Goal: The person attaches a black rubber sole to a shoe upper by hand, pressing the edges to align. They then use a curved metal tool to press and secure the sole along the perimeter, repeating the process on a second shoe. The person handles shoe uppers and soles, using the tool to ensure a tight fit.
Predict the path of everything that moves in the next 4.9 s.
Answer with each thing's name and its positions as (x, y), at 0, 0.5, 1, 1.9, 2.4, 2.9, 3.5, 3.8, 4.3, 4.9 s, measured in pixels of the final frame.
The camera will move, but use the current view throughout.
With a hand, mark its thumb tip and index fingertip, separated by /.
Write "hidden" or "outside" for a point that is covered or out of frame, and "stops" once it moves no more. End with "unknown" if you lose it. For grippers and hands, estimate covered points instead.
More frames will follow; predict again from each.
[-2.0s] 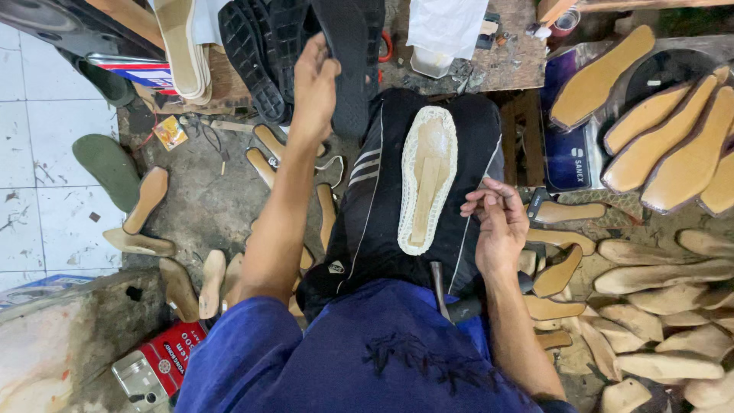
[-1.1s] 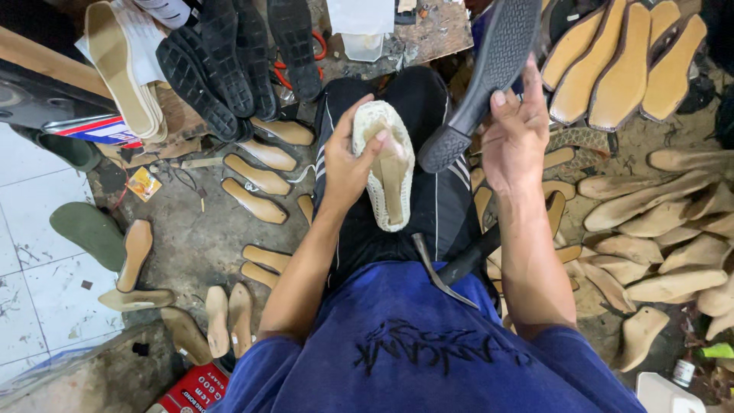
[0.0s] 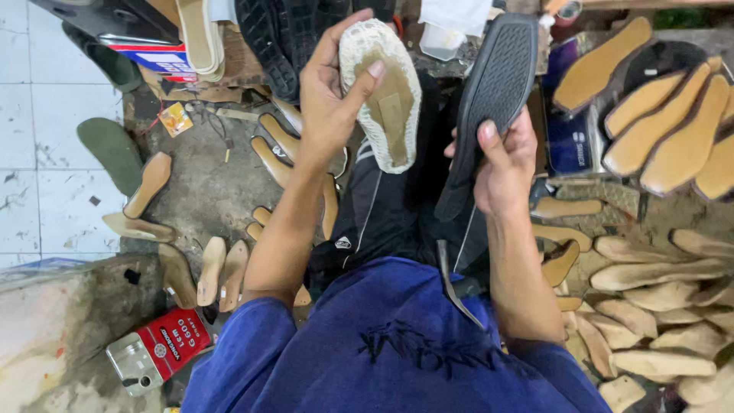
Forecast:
black rubber sole: (487, 112) (412, 129) (408, 128) (390, 127) (361, 115) (364, 102) (371, 96) (362, 105) (359, 102) (447, 126)
white woven shoe upper on wooden last: (382, 95) (391, 100) (391, 99) (376, 110) (356, 111) (356, 103) (363, 100) (355, 106) (352, 101) (436, 105)
left hand: (379, 69)/(367, 17) (412, 93)/(394, 43) (405, 86)/(395, 44) (371, 70)/(379, 47) (315, 48)/(329, 32) (319, 33)/(333, 20) (352, 49)/(350, 43) (338, 52)/(338, 42) (366, 94)/(346, 56) (406, 119)/(389, 101)
right hand: (483, 124)/(485, 105) (425, 133)/(417, 125) (423, 130)/(413, 121) (397, 131)/(392, 131) (375, 134)/(389, 156) (381, 113)/(393, 137) (385, 101)/(382, 118) (380, 117)/(383, 137) (381, 113)/(380, 128) (491, 170)/(500, 135)

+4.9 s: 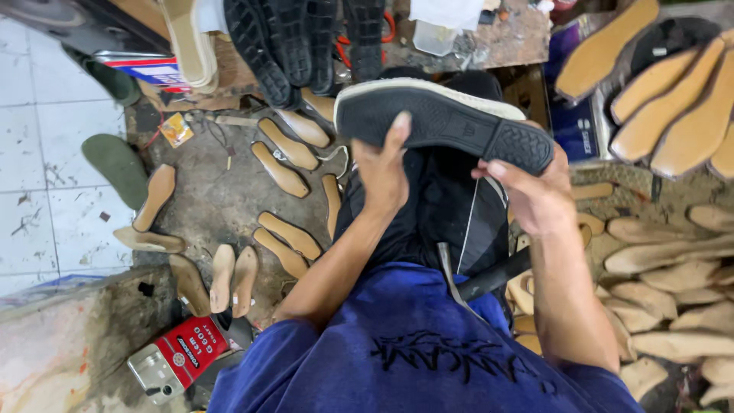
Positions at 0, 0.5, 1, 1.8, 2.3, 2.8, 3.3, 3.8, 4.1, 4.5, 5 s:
black rubber sole: (445, 125) (440, 213) (439, 202) (437, 188) (430, 228) (462, 161) (431, 173) (431, 154) (421, 150) (438, 153) (445, 150)
white woven shoe upper on wooden last: (434, 101) (436, 192) (439, 183) (438, 175) (433, 199) (457, 128) (444, 134) (435, 127) (429, 127) (438, 128) (441, 123)
left hand: (402, 121)/(384, 103) (422, 223)/(412, 200) (433, 191)/(426, 165) (436, 183)/(417, 155) (456, 200)/(453, 148) (477, 171)/(484, 114) (443, 182)/(447, 139) (418, 167)/(405, 120) (411, 157)/(398, 122) (413, 160)/(404, 124) (439, 150)/(435, 114)
right hand: (492, 169)/(500, 131) (451, 201)/(483, 161) (449, 201)/(472, 167) (449, 191)/(497, 104) (447, 232)/(488, 129) (463, 165)/(495, 138) (442, 176)/(458, 160) (426, 164)/(442, 140) (423, 158)/(436, 143) (455, 158)/(471, 133) (458, 152)/(470, 138)

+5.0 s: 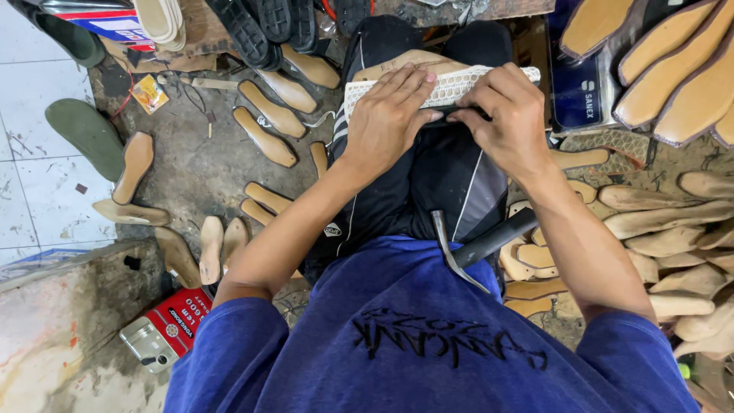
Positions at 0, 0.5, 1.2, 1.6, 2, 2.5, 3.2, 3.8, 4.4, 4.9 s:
black rubber sole: (439, 115) (450, 111) (464, 111) (462, 114) (463, 113) (455, 109) (441, 123) (411, 128) (423, 132) (415, 129)
white woven shoe upper on wooden last: (436, 85) (427, 86) (423, 91) (429, 94) (427, 95) (427, 91) (454, 91) (416, 99) (411, 104) (416, 97)
left hand: (433, 115)/(429, 75) (463, 122)/(469, 68) (492, 120)/(497, 68) (490, 116)/(494, 78) (497, 114)/(494, 78) (496, 112)/(496, 71) (440, 126)/(427, 97) (419, 135)/(420, 85) (394, 136)/(401, 109) (397, 139)/(396, 114)
right hand: (453, 118)/(467, 101) (490, 109)/(498, 99) (513, 113)/(520, 99) (500, 114)/(518, 76) (501, 118)/(505, 83) (506, 95)/(506, 78) (444, 129)/(471, 107) (424, 130)/(439, 123) (408, 140)/(431, 112) (412, 131)/(422, 117)

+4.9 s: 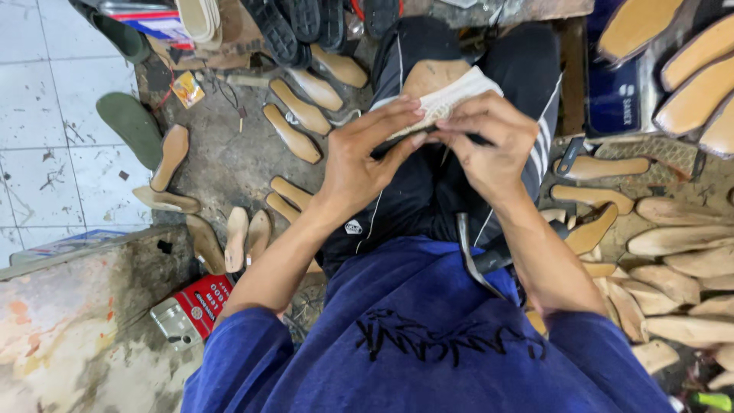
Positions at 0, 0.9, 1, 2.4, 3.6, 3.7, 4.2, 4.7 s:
black rubber sole: (436, 131) (434, 130) (436, 132) (445, 131) (442, 120) (441, 121) (438, 126) (455, 126)
left hand: (417, 140)/(417, 115) (417, 140)/(418, 115) (417, 139)/(420, 113) (468, 133)/(474, 93) (485, 123)/(481, 83) (484, 115)/(480, 80) (480, 111)/(478, 81) (431, 145)/(427, 81)
right hand: (433, 133)/(444, 119) (427, 139)/(440, 125) (434, 141)/(452, 121) (501, 130)/(498, 115) (507, 115)/(511, 86) (506, 110)/(511, 72) (501, 113)/(505, 72) (491, 132)/(501, 86)

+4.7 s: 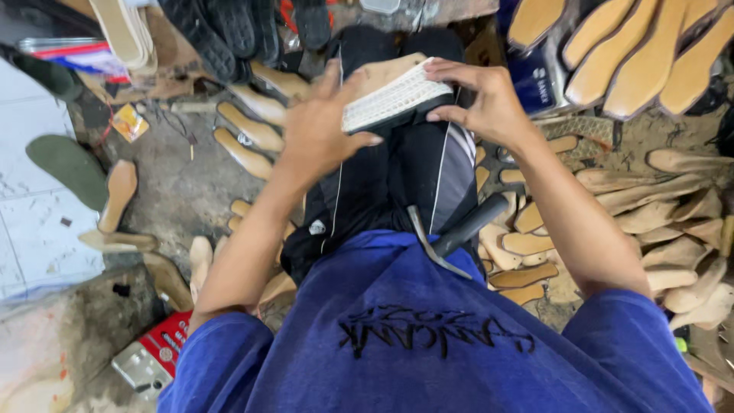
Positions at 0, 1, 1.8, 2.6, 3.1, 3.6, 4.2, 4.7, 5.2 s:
black rubber sole: (396, 119) (382, 130) (394, 66) (400, 135) (404, 176) (409, 173) (411, 165) (410, 152) (412, 158)
white woven shoe upper on wooden last: (388, 94) (378, 106) (393, 73) (385, 138) (381, 177) (387, 178) (391, 173) (390, 161) (391, 167)
curved metal hammer with black handle: (445, 243) hidden hidden (448, 243) (505, 222) (470, 160) (478, 150) (468, 145) (478, 128)
left hand: (376, 140)/(362, 80) (347, 146)/(337, 104) (343, 39)/(344, 29) unknown
right hand: (429, 122)/(430, 78) (425, 134)/(429, 84) (430, 107)/(458, 11) (460, 238)/(445, 215) (467, 225)/(484, 217) (446, 154)/(436, 141) (434, 144)/(427, 135) (435, 129)/(430, 127) (431, 117)/(430, 112)

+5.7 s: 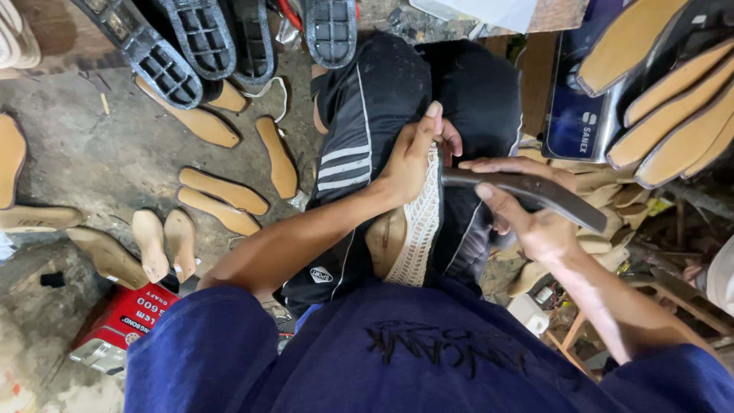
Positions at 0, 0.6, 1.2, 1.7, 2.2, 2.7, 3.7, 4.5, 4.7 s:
black rubber sole: (440, 212) (441, 216) (478, 258) (518, 287) (514, 326) (511, 330) (451, 239) (461, 196) (460, 189)
white woven shoe upper on wooden last: (413, 218) (411, 220) (441, 261) (481, 271) (476, 299) (472, 297) (420, 229) (431, 179) (432, 173)
curved metal hammer with black handle: (524, 188) (526, 176) (570, 262) (547, 328) (559, 369) (549, 353) (494, 340) (516, 316) (514, 306)
left hand: (431, 109)/(455, 153) (430, 109)/(454, 150) (497, 191)/(520, 191) (572, 245)/(575, 236) (565, 300)/(548, 283) (553, 315)/(539, 298) (426, 256)/(361, 195) (450, 215)/(424, 187) (448, 218)/(414, 185)
right hand: (482, 193)/(480, 172) (477, 182)/(474, 159) (556, 269)/(544, 232) (543, 330)/(547, 297) (539, 371)/(542, 344) (535, 351)/(534, 327) (486, 347)/(482, 319) (488, 305)/(485, 286) (487, 291)/(485, 274)

